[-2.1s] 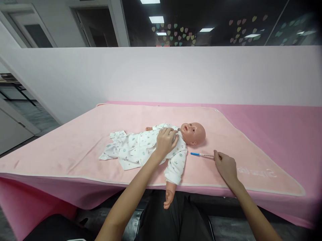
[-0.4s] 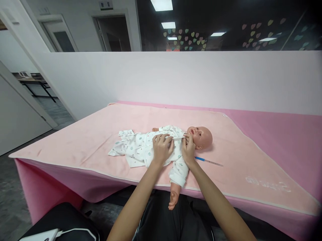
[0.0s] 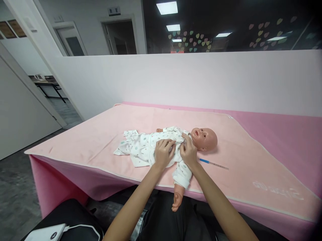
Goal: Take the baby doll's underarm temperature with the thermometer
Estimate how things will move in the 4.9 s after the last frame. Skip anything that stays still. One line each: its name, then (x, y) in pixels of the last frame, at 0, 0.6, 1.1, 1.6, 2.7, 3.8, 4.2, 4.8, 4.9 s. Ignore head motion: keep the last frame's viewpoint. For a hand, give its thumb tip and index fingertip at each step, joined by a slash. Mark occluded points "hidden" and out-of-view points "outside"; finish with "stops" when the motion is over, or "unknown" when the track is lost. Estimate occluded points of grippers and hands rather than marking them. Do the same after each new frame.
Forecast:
left hand: (174, 145)/(176, 142) (174, 145)/(177, 143) (173, 144)/(175, 144) (174, 144)/(175, 144) (164, 147)/(166, 148) (176, 129)/(178, 126) (182, 141)/(186, 138) (171, 128)/(172, 131) (172, 128)/(171, 131)
right hand: (184, 143)/(181, 136) (179, 144)/(175, 141) (178, 143)/(176, 142) (177, 143)/(178, 144) (168, 149)/(167, 147) (183, 143)/(179, 140) (183, 142)/(180, 140) (226, 169)/(225, 165) (229, 171)/(225, 168)

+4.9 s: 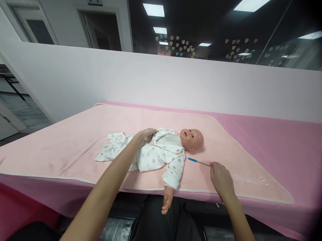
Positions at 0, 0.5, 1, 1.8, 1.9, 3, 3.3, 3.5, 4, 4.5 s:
glass thermometer with blue end: (201, 163) (185, 139) hidden hidden hidden hidden hidden hidden hidden hidden
left hand: (161, 131)/(160, 133) (167, 120)/(170, 121) (167, 123)/(168, 124) (150, 149)/(151, 147) (162, 142)/(161, 141) (162, 132)/(155, 133) (162, 132)/(155, 135) (162, 133)/(155, 135) stops
right hand: (214, 168)/(211, 166) (196, 143)/(192, 143) (168, 133)/(168, 134) (179, 143)/(177, 142) (182, 137)/(181, 137) unknown

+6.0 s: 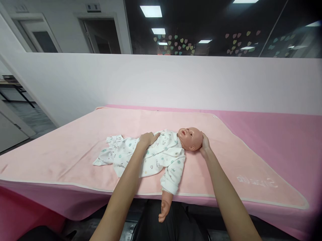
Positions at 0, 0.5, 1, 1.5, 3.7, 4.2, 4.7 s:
glass thermometer with blue end: hidden hidden hidden hidden hidden (178, 122) (181, 130)
left hand: (160, 133)/(153, 138) (161, 133)/(154, 138) (161, 133)/(153, 138) (161, 134)/(154, 138) (161, 126)/(158, 132) (178, 141)/(173, 144) (177, 138)/(175, 140)

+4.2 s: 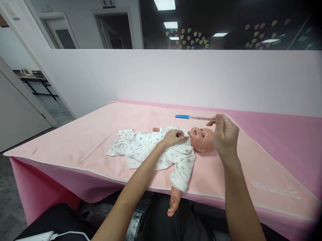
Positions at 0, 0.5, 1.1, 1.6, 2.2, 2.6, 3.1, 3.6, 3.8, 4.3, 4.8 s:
glass thermometer with blue end: (196, 118) (197, 126) (218, 168) stops
left hand: (189, 138)/(183, 141) (188, 135)/(185, 138) (185, 133)/(185, 133) (186, 136)/(185, 133) (182, 134)/(183, 132) (184, 137)/(185, 135) (185, 141)/(186, 133) (183, 136)/(183, 133) stops
right hand: (221, 115)/(210, 124) (218, 127)/(210, 132) (232, 172)/(230, 174) (197, 153)/(193, 146) (187, 139)/(185, 138) (186, 141)/(182, 138) (185, 140)/(184, 135) (185, 140)/(183, 135) (185, 140)/(183, 136) (186, 141)/(186, 136) (187, 141)/(187, 137)

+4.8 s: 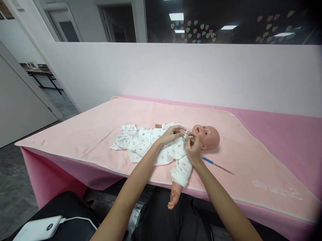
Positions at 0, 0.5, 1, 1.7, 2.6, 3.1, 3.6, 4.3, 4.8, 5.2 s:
left hand: (185, 134)/(187, 131) (185, 134)/(186, 128) (184, 144)/(186, 136) (178, 143)/(180, 138) (177, 141)/(176, 139) (175, 140)/(176, 138) (176, 139)/(175, 138) stops
right hand: (188, 137)/(189, 134) (187, 138)/(188, 134) (188, 138)/(186, 135) (178, 140)/(175, 136) (180, 138)/(178, 138) stops

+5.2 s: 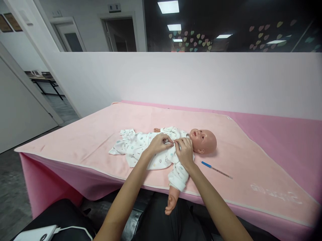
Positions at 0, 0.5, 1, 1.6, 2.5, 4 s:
left hand: (173, 145)/(172, 144) (172, 146)/(172, 145) (158, 141)/(160, 139) (156, 142)/(159, 140) (158, 144)/(160, 144) (162, 144)/(160, 140)
right hand: (177, 142)/(174, 142) (177, 142)/(174, 143) (178, 142)/(174, 142) (161, 145)/(159, 145) (163, 144)/(163, 145) (163, 143)/(162, 143)

